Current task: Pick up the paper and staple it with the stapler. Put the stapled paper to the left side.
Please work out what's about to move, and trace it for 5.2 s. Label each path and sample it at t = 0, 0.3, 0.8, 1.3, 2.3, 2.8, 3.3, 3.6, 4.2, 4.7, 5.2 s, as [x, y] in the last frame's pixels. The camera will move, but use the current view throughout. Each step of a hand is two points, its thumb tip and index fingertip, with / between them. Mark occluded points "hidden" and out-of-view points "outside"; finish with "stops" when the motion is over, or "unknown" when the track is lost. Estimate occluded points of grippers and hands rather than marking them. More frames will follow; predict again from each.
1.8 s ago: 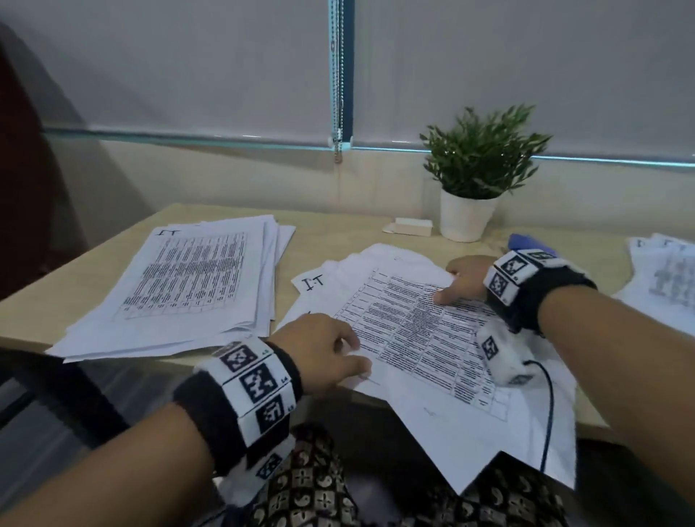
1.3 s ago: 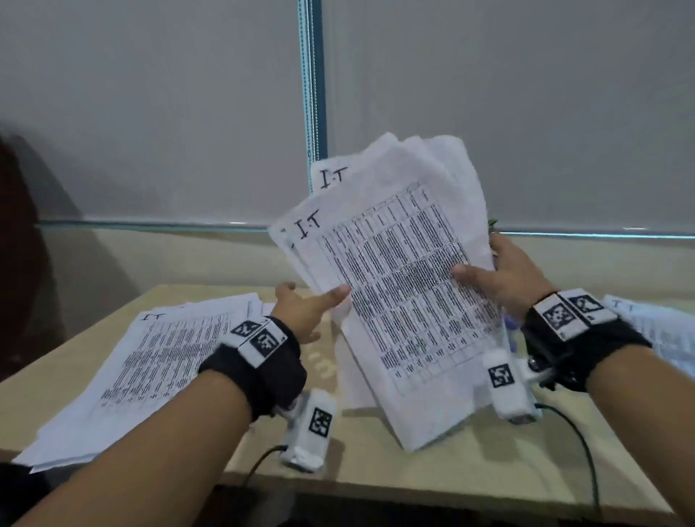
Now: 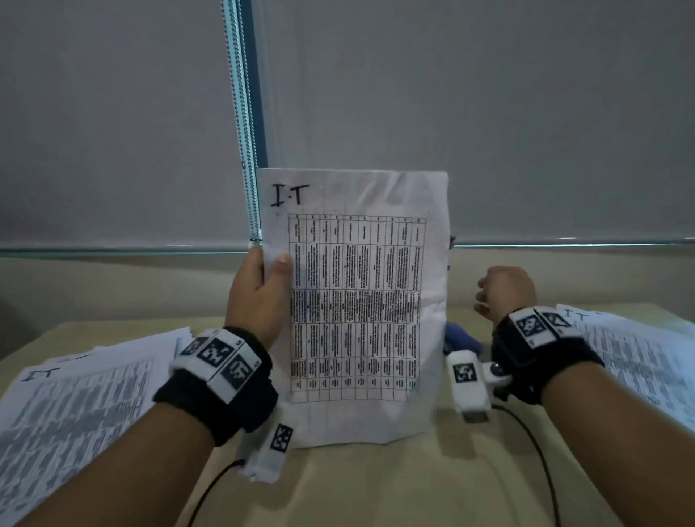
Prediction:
printed sheets marked I.T: [355, 306] [361, 299] [373, 313] [399, 281] [427, 302] [433, 374] [142, 351] [88, 436] stops
printed sheets marked I.T: [646, 359] [646, 359] [646, 359] [646, 359] [646, 359] [646, 359] [646, 359] [646, 359] [646, 359] outside [428, 447]
blue stapler: [460, 338] [461, 352] [584, 117] [475, 27] [521, 35] [497, 59] [434, 224] [427, 330] [474, 366] stops
left hand: [284, 247]/[290, 265] [290, 247]/[293, 266] [305, 250]/[311, 252] [351, 254]/[344, 277] [366, 256]/[364, 278] [365, 321]/[365, 306] [38, 377]/[71, 364] [6, 463]/[10, 450] [306, 358]/[305, 350] [405, 399]/[403, 387] [383, 410]/[374, 384]
right hand: [488, 279]/[475, 271] [447, 326]/[461, 334] [557, 77]/[557, 102] [440, 37]/[470, 11] [487, 28]/[503, 15] [472, 31]/[478, 35] [433, 177]/[437, 193] [418, 309]/[426, 319] [477, 328]/[502, 341] [601, 337]/[598, 325] [336, 452]/[345, 420]

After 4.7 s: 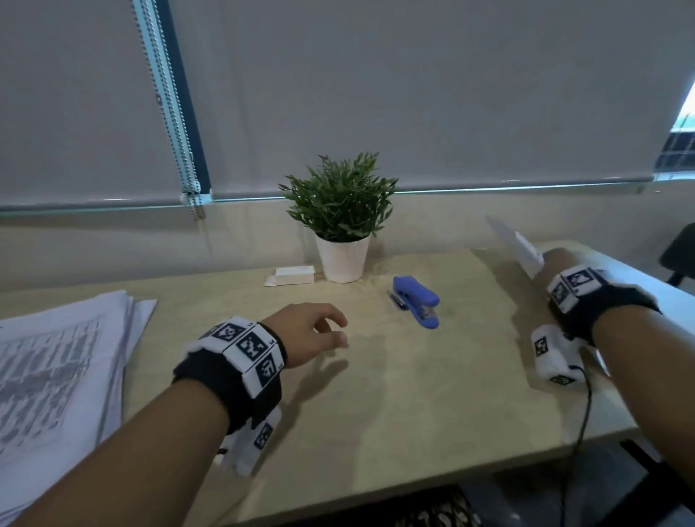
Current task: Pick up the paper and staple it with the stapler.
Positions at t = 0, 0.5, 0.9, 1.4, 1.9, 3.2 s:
printed sheets marked I.T: [630, 277] [357, 358] [324, 401] [316, 409] [316, 409] [333, 412]
blue stapler: [416, 300] [416, 300] [416, 300] [410, 289] [312, 327] [391, 347]
left hand: [347, 332]/[348, 323] [322, 340]/[319, 323] [276, 405]/[270, 370] [287, 435]/[278, 367] [281, 430]/[303, 346] [354, 420]/[349, 341]
right hand: [525, 264]/[524, 255] [275, 381]/[289, 356] [342, 413]/[341, 384] [406, 286]/[411, 281] [314, 322]/[292, 301] [388, 340]/[389, 337]

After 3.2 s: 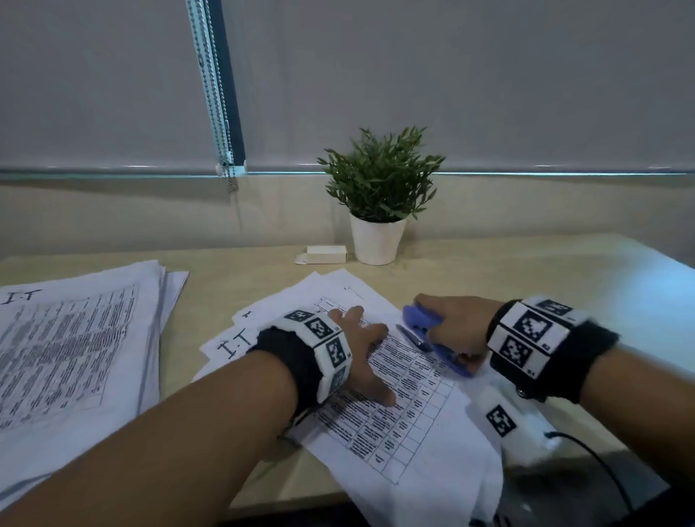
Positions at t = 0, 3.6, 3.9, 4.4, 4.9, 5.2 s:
printed sheets marked I.T: [375, 397] hidden [386, 372] [356, 203] [342, 209] [336, 207]
blue stapler: [432, 335] [436, 269] stops

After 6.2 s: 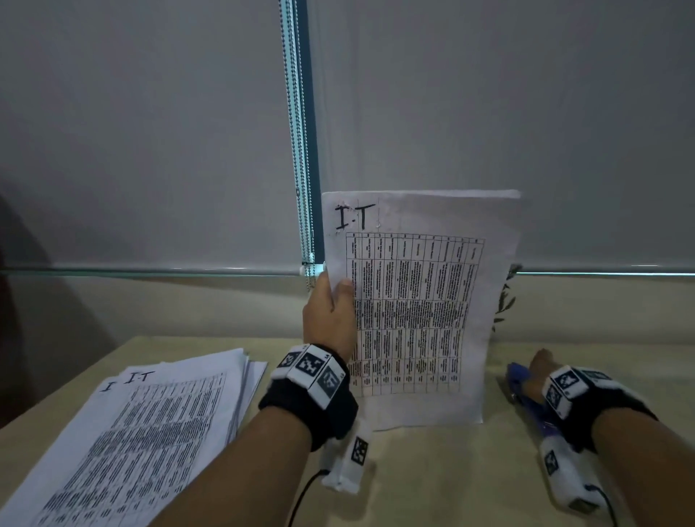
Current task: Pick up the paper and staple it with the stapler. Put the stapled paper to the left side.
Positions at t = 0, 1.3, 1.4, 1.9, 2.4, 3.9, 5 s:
printed sheets marked I.T: [413, 310] [480, 361] [484, 362] [225, 387] [156, 448] [176, 423] [405, 298]
blue stapler: [526, 391] [522, 69] [525, 67] [458, 260] [519, 407] hidden hidden
thick pile of printed papers: hidden hidden hidden outside outside [144, 511] [411, 329]
left hand: [344, 274]/[345, 271] [412, 297]/[420, 309] [415, 314]/[422, 305] [154, 356]/[146, 350] [112, 438]/[105, 439] [124, 454]/[77, 464] [344, 270]/[320, 258]
right hand: [522, 378]/[536, 369] [493, 42]/[501, 43] [497, 42]/[509, 37] [440, 219]/[469, 218] [497, 386]/[525, 398] [212, 399]/[230, 387] [476, 306]/[491, 274]

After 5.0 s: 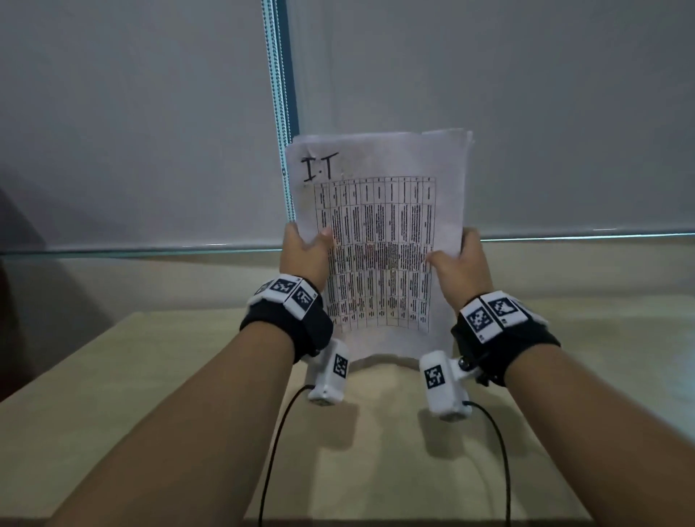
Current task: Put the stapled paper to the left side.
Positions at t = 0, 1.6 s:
printed sheets marked I.T: [377, 250] [361, 402]
thick pile of printed papers: [377, 255] [363, 418]
left hand: [327, 227]/[306, 221] [316, 366]/[315, 350]
right hand: [433, 254]/[444, 230] [416, 380]/[432, 386]

